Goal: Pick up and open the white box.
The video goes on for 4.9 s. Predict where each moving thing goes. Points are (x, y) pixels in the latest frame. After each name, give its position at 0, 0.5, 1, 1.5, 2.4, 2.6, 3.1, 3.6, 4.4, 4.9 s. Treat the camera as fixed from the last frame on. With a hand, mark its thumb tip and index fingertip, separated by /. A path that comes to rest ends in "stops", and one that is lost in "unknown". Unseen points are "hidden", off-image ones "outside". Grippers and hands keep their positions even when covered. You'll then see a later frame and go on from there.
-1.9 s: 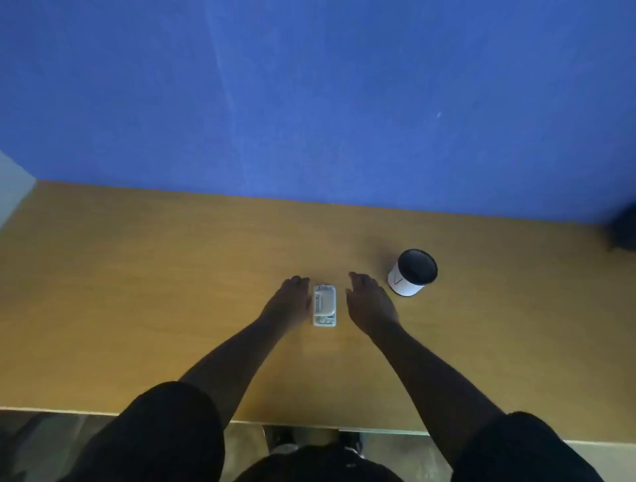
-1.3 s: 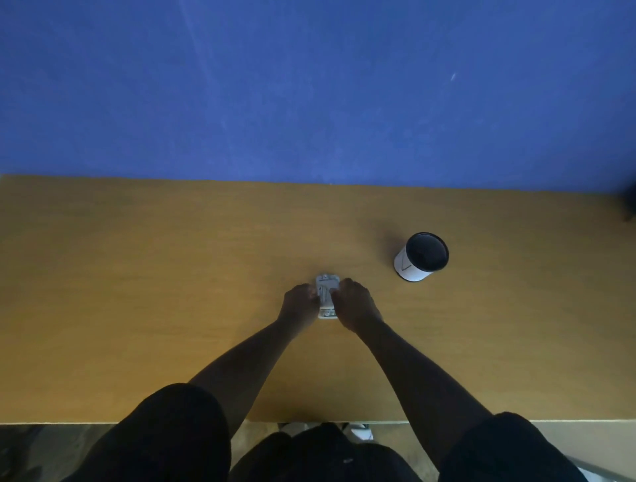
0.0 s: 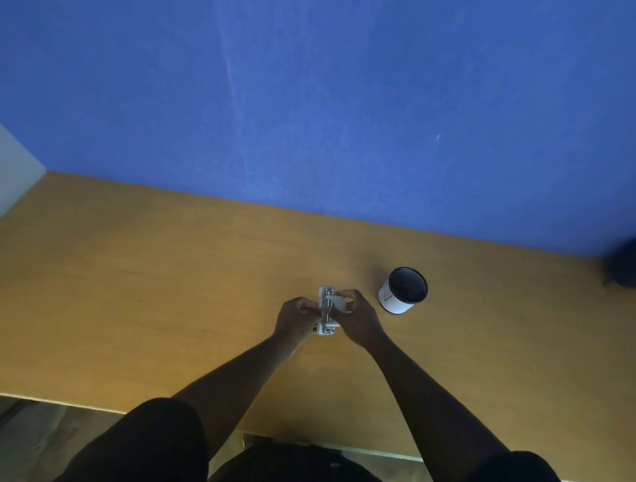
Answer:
white box body (hole punch): (330, 310) (347, 311) (342, 313) (341, 310) (330, 311) (329, 310) (332, 307) (333, 306) (334, 294) (331, 290)
left hand: (324, 315)/(321, 313) (338, 314)/(334, 298) (339, 307)/(334, 303) (336, 308)/(333, 304) (319, 291)/(331, 301) (317, 288)/(328, 296) (321, 287)/(334, 293) (319, 286)/(333, 292) (320, 309)/(336, 296) (319, 304)/(332, 293)
right hand: (327, 308)/(337, 296) (343, 312)/(336, 297) (347, 308)/(332, 303) (347, 300)/(331, 301) (331, 300)/(336, 293) (330, 301)/(335, 296) (336, 295)/(333, 303) (340, 294)/(334, 302) (338, 279)/(335, 290) (336, 276)/(333, 286)

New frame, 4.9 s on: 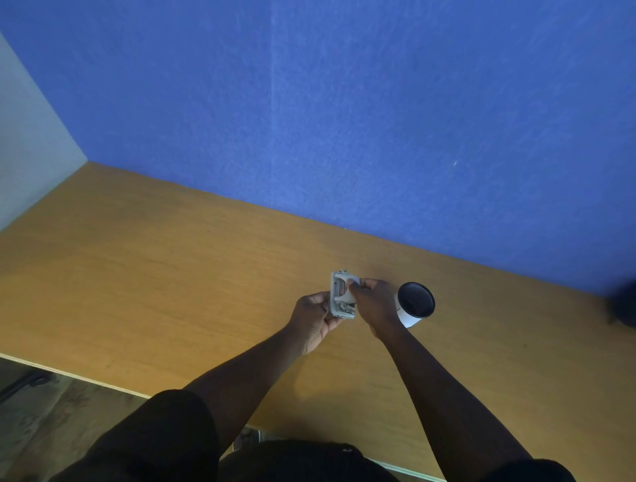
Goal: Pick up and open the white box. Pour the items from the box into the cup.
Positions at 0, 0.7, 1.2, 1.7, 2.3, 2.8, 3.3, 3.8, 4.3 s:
white box body (hole punch): (345, 294) (351, 294) (363, 291) (359, 292) (354, 322) (346, 334) stops
translucent plastic tray: hidden (337, 297) (340, 299) (335, 298) (323, 291) (328, 294) (342, 298) (391, 287) (419, 276)
small white paper bits: hidden (336, 308) (338, 306) (333, 305) (323, 298) (328, 300) (340, 304) (392, 294) (421, 284)
left hand: (331, 307)/(345, 297) (328, 312)/(339, 302) (327, 316)/(336, 303) (323, 315)/(332, 302) (312, 306)/(323, 293) (318, 308)/(329, 297) (333, 312)/(343, 302) (377, 291)/(384, 293) (411, 276)/(407, 274)
right hand: (350, 281)/(346, 290) (360, 287)/(352, 290) (367, 294)/(355, 286) (363, 294)/(352, 287) (363, 313)/(359, 320) (354, 328)/(352, 335) (367, 304)/(359, 304) (412, 287)/(403, 279) (437, 278)/(429, 272)

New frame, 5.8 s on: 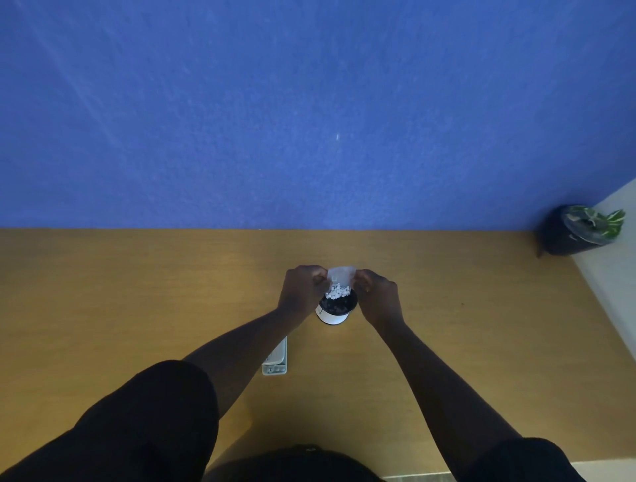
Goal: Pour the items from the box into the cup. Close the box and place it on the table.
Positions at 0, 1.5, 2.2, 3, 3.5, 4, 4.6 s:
white box body (hole punch): (276, 355) (276, 355) (276, 355) (276, 355) (276, 355) (272, 351) (268, 343)
translucent plastic tray: (340, 280) (340, 282) (344, 286) (335, 278) (287, 289) (228, 320) (217, 333)
left hand: (326, 283)/(326, 287) (328, 283)/(328, 294) (328, 288)/(333, 277) (328, 282)/(325, 284) (279, 288)/(280, 292) (218, 322)/(223, 318) (208, 336)/(213, 327)
right hand: (360, 282)/(354, 278) (354, 281)/(351, 275) (350, 295)/(356, 272) (352, 279)/(345, 273) (307, 287)/(303, 286) (281, 339)/(287, 342) (276, 338)/(277, 335)

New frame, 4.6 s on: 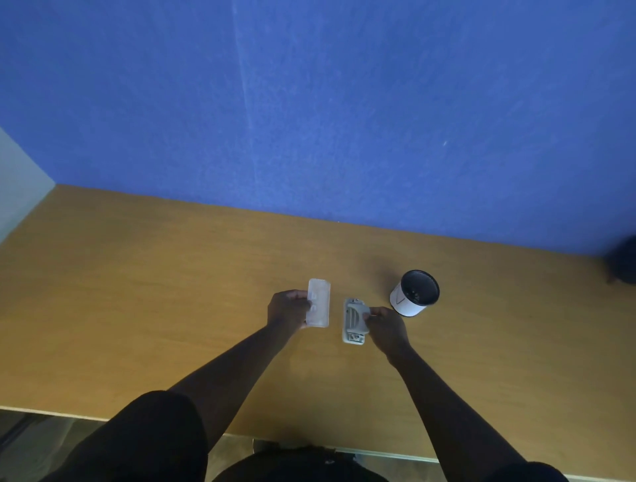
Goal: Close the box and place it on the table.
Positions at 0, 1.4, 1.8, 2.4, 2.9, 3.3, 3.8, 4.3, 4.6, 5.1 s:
white box body (hole punch): (356, 321) (352, 302) (350, 303) (347, 308) (347, 307) (343, 308) (340, 301) (340, 305) (338, 307) (330, 312)
left hand: (311, 304)/(314, 297) (339, 310)/(345, 296) (343, 321)/(344, 300) (339, 326)/(340, 303) (338, 288)/(339, 286) (331, 287)/(331, 286) (322, 295)/(325, 296) (338, 296)/(339, 300) (349, 310)/(338, 310) (340, 319)/(322, 309)
right hand: (368, 316)/(365, 315) (363, 291)/(360, 291) (359, 293)/(356, 293) (358, 286)/(354, 289) (360, 294)/(353, 289) (355, 286)/(347, 286) (354, 307)/(350, 306) (351, 316)/(350, 312) (350, 317)/(346, 315) (337, 310)/(335, 318)

